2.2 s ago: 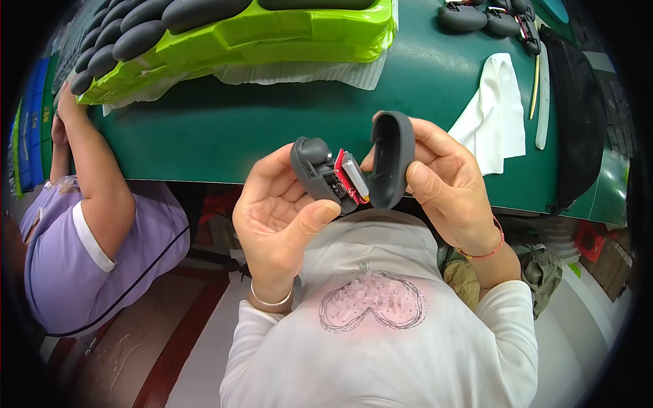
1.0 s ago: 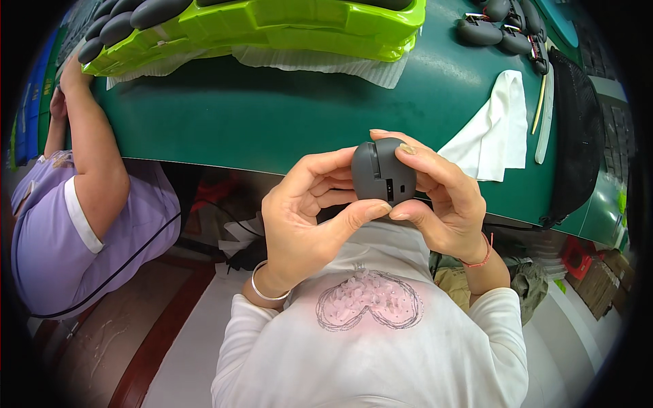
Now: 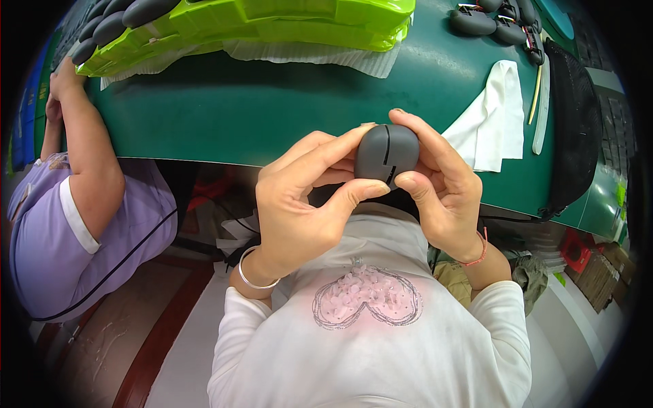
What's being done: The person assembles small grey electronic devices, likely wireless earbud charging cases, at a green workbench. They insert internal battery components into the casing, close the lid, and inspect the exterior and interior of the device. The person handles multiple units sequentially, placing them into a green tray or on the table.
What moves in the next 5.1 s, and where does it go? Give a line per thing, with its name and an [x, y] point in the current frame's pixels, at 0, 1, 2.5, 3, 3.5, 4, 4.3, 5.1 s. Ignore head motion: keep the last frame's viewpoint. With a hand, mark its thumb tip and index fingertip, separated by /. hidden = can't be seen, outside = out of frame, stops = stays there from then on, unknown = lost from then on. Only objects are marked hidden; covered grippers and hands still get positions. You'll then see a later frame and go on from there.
grey earbud case with lid and battery: [373, 156] [387, 168] [359, 241] [352, 224] [352, 225] [346, 216] [345, 216] [343, 206]
grey earbud case bottom shell: [403, 156] [399, 189] [363, 256] [359, 234] [356, 240] [354, 237] [352, 236] [346, 228]
left hand: [373, 183]/[372, 125] [379, 203]/[372, 138] [363, 268]/[343, 224] [356, 241]/[335, 210] [348, 251]/[334, 207] [317, 233]/[312, 196] [329, 238]/[330, 212] [309, 220]/[333, 215]
right hand: [398, 171]/[396, 115] [404, 210]/[405, 120] [377, 285]/[362, 207] [370, 239]/[358, 180] [360, 248]/[342, 212] [359, 244]/[349, 207] [371, 222]/[347, 199] [374, 190]/[350, 212]

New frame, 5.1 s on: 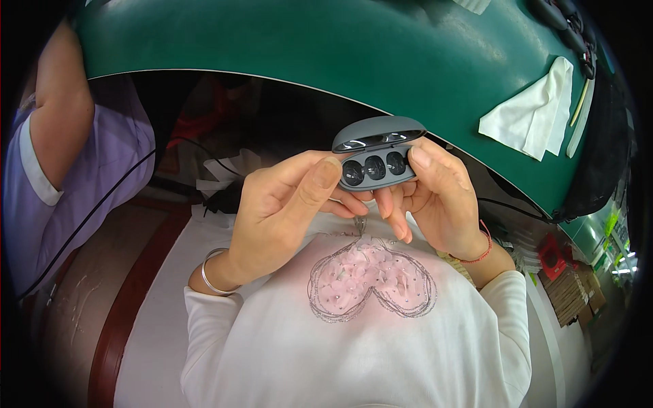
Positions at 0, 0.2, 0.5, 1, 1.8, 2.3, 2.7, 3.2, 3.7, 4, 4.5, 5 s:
grey earbud case with lid and battery: [377, 155] [377, 160] [365, 179] [379, 168] [381, 177] [417, 165] outside hidden hidden hidden hidden hidden
grey earbud case bottom shell: [377, 185] [376, 189] [378, 192] [382, 198] [382, 206] [418, 184] [552, 31] hidden hidden hidden hidden hidden
left hand: [334, 167]/[359, 165] [341, 171]/[363, 163] [346, 184]/[354, 165] [294, 179]/[330, 138] [348, 168]/[342, 112] [377, 185]/[380, 129] outside [242, 25]/[238, 5] outside/[223, 5] outside outside/[210, 11] outside/[198, 21]
right hand: [420, 144]/[382, 165] [406, 153]/[376, 153] [380, 178]/[366, 160] [371, 221]/[367, 156] [368, 224]/[372, 171] [396, 192]/[407, 142] [580, 52]/outside unknown

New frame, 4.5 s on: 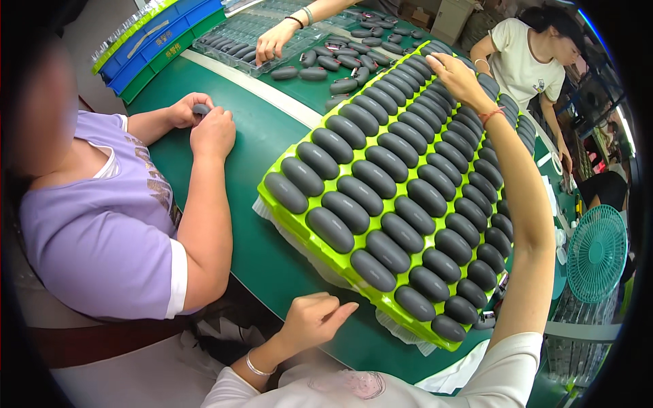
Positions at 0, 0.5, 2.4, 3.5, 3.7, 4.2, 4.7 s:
grey earbud case with lid and battery: [532, 269] [532, 269] [467, 356] [416, 377] [417, 378] [415, 372] [416, 378]
left hand: [350, 306]/[332, 317] [334, 295]/[321, 309] [379, 368]/[376, 371] [404, 383]/[413, 370] [404, 386]/[414, 371] [397, 379]/[414, 379] [405, 389]/[411, 369]
right hand: [428, 59]/[431, 57] [526, 137]/[522, 130] [473, 375]/[477, 337] [420, 386]/[428, 362] [418, 388]/[427, 364] [417, 391]/[437, 358] [419, 392]/[436, 360]

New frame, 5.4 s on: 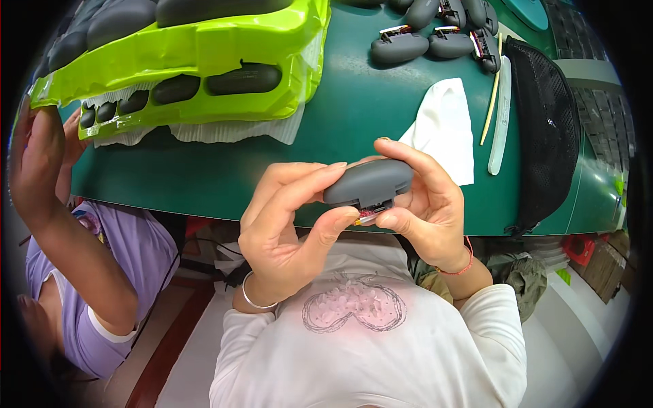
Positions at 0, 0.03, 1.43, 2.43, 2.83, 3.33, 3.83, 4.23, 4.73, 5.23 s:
grey earbud case with lid and battery: [368, 188] [370, 187] [387, 209] [382, 185] [385, 204] [387, 202] [396, 195] [395, 203] [386, 210] [379, 204]
left hand: [355, 213]/[334, 171] [357, 212]/[336, 169] [359, 231]/[357, 174] [362, 205]/[351, 161] [376, 235]/[350, 188] [396, 239]/[366, 189] [369, 212]/[360, 169] [373, 228]/[357, 180] [378, 238]/[357, 199] [361, 228]/[341, 197]
right hand: [379, 217]/[378, 140] [381, 217]/[380, 140] [377, 263]/[399, 174] [385, 223]/[395, 146] [390, 245]/[398, 157] [416, 224]/[379, 154] [387, 245]/[413, 155] [394, 258]/[411, 159] [392, 247]/[400, 174] [383, 235]/[394, 153]

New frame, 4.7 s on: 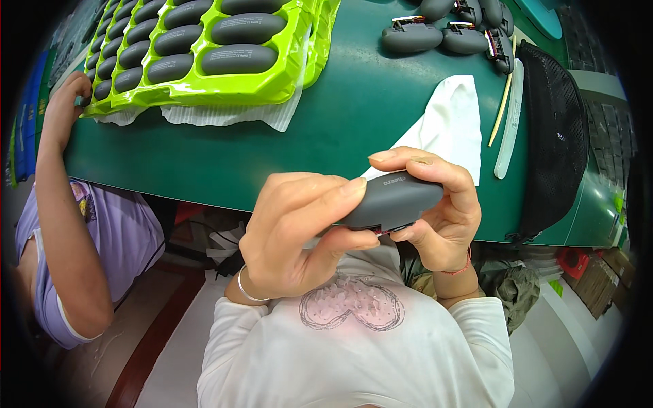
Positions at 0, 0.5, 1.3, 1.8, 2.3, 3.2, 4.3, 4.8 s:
grey earbud case with lid and battery: [388, 203] [380, 196] [364, 207] [358, 199] [360, 186] [354, 241] [341, 263] [346, 264]
left hand: [376, 233]/[357, 188] [359, 221]/[339, 185] [369, 248]/[329, 204] [344, 225]/[312, 185] [338, 206]/[325, 169] [332, 251]/[327, 262] [317, 290]/[318, 296] [322, 295]/[323, 300]
right hand: [392, 244]/[405, 163] [382, 230]/[400, 141] [396, 235]/[359, 153] [371, 231]/[373, 143] [358, 208]/[379, 135] [355, 243]/[373, 200] [354, 260]/[356, 217] [354, 258]/[358, 217]

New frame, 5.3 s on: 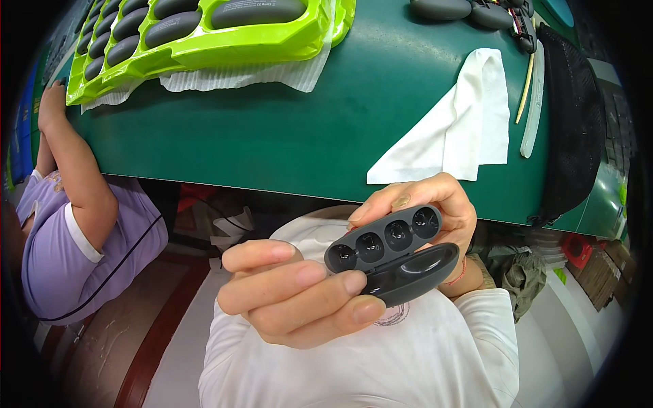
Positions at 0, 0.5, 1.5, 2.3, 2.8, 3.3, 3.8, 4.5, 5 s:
grey earbud case with lid and battery: [392, 254] [388, 258] [382, 248] [363, 184] [334, 196] [313, 212] [309, 216] [312, 218] [326, 218]
left hand: [377, 282]/[387, 302] [370, 284]/[388, 305] [374, 265]/[338, 237] [351, 214]/[332, 159] [328, 229]/[312, 164] [319, 246]/[281, 194] [312, 253]/[271, 197] [302, 248]/[275, 197] [313, 250]/[288, 203]
right hand: [408, 254]/[401, 196] [397, 265]/[397, 199] [379, 262]/[392, 213] [377, 210]/[387, 159] [368, 195]/[346, 168] [345, 222]/[322, 179] [327, 251]/[313, 188] [322, 271]/[322, 192] [335, 247]/[333, 197]

